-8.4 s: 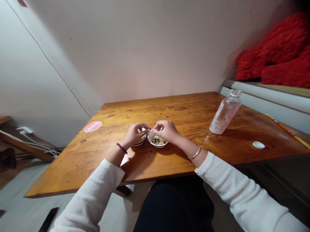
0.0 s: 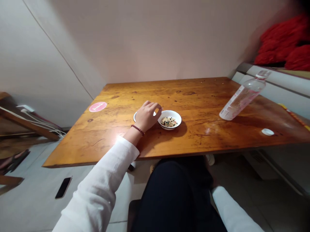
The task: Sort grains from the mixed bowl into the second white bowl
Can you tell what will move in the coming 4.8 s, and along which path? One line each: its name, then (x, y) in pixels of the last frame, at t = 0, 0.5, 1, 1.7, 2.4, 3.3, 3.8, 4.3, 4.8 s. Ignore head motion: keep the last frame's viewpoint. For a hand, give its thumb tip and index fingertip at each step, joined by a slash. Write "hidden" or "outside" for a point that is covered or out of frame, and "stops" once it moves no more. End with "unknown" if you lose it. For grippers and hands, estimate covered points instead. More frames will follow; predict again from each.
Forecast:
left hand: (161, 109)/(160, 110) (161, 108)/(160, 109) (161, 107)/(159, 109) (161, 107)/(158, 107) (159, 109)/(158, 104) (159, 110)/(157, 110) stops

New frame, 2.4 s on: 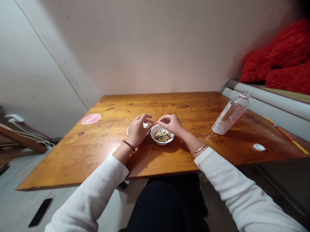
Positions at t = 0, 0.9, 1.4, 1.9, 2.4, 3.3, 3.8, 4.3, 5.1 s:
left hand: (154, 123)/(153, 118) (154, 125)/(152, 124) (153, 125)/(153, 124) (153, 124)/(154, 124) (152, 123)/(153, 123) (152, 124)/(154, 124) (154, 124)/(155, 123) (146, 121)/(142, 123) (144, 127)/(145, 125)

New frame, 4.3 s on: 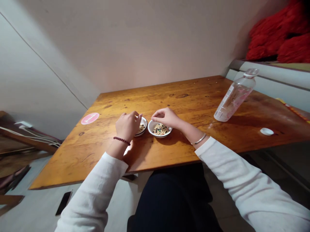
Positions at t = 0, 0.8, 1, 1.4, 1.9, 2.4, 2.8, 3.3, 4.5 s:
left hand: (142, 116)/(139, 118) (141, 122)/(141, 119) (147, 120)/(145, 116) (142, 120)/(142, 118) (150, 118)/(149, 116) (152, 119)/(148, 116) (151, 119)/(148, 117) (151, 118)/(148, 117) (150, 116)/(149, 116)
right hand: (152, 120)/(151, 119) (153, 118)/(153, 118) (153, 119)/(153, 120) (153, 119)/(153, 119) (152, 116)/(152, 116) (154, 118)/(153, 118) (154, 118)/(153, 119) (152, 117)/(152, 117) (150, 116)/(149, 113)

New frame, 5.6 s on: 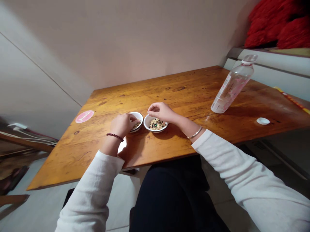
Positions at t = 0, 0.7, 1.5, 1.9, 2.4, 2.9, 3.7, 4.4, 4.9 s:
left hand: (138, 121)/(136, 121) (142, 113)/(142, 113) (146, 112)/(143, 113) stops

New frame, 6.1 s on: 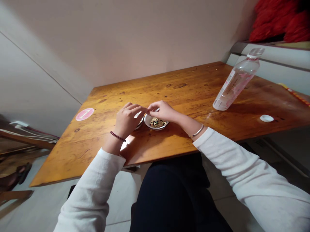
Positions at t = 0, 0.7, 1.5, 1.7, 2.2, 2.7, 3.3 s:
left hand: (146, 111)/(147, 111) (145, 109)/(141, 106) (144, 109)/(142, 106) (143, 109)/(141, 105) (145, 110)/(143, 107) (138, 115)/(135, 117) (138, 119)/(135, 120)

